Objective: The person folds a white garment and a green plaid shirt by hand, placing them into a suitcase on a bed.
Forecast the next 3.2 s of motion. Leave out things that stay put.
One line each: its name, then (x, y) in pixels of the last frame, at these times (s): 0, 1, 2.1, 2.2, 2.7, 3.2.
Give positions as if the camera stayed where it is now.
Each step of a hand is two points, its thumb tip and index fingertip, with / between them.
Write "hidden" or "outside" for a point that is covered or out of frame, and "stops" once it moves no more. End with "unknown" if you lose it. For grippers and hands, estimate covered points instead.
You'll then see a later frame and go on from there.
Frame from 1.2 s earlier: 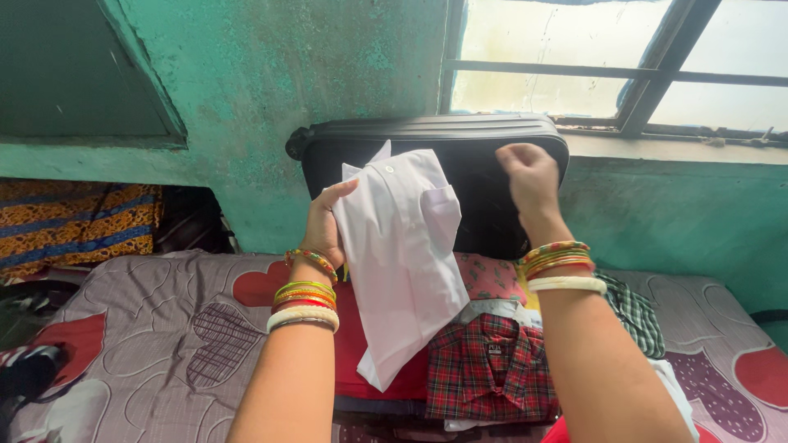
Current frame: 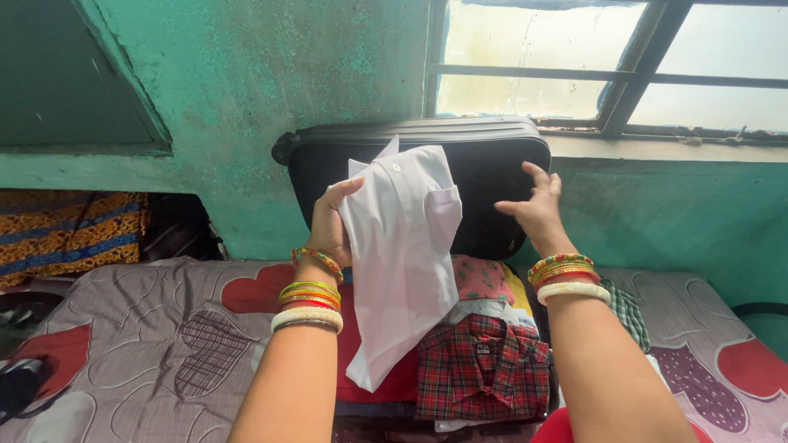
white button-up shirt: (398, 252) (402, 255) (415, 247) (415, 239) (402, 239) (422, 233)
left hand: (355, 180)/(376, 181) (323, 152)/(387, 164) (351, 166)/(383, 178) (345, 161)/(380, 170) (332, 154)/(361, 155) (374, 182)/(394, 184)
right hand: (507, 198)/(525, 171) (435, 180)/(424, 170) (480, 146)/(464, 152) (486, 147)/(459, 154) (449, 186)/(440, 177) (458, 169)/(449, 157)

